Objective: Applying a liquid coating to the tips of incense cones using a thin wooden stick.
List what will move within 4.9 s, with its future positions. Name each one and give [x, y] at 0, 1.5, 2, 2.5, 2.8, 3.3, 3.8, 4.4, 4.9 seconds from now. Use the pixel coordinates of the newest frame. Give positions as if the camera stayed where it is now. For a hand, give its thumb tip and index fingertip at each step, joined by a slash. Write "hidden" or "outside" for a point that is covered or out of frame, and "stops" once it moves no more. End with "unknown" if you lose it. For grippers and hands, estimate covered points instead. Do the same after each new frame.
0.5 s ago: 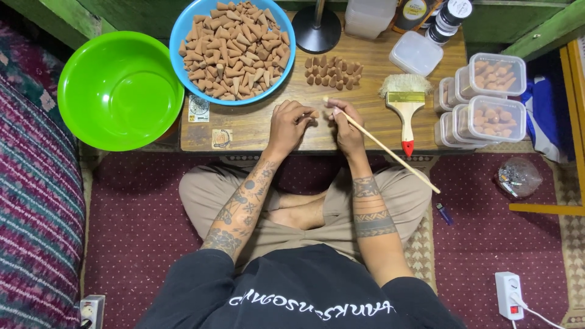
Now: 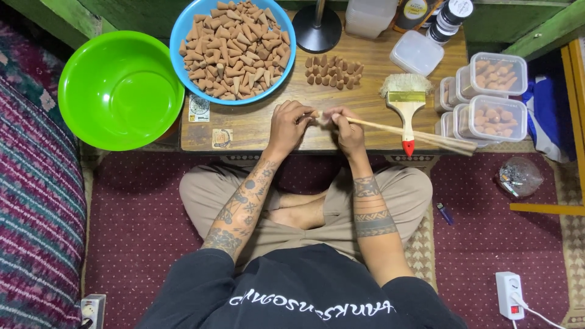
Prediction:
thin long-handled wooden brush: [397, 133] [403, 116] [405, 115] [404, 110] [404, 115] [399, 131] [390, 142] [402, 128] [364, 157]

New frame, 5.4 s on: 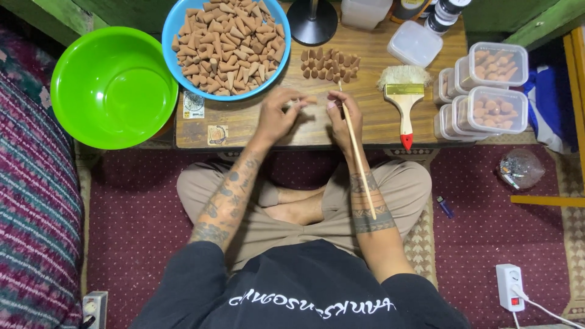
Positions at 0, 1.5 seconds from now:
brown incense cone: [306, 101] [292, 74]
left hand: [307, 103]/[308, 97] [259, 103]/[255, 94]
right hand: [329, 102]/[328, 91] [306, 92]/[309, 100]

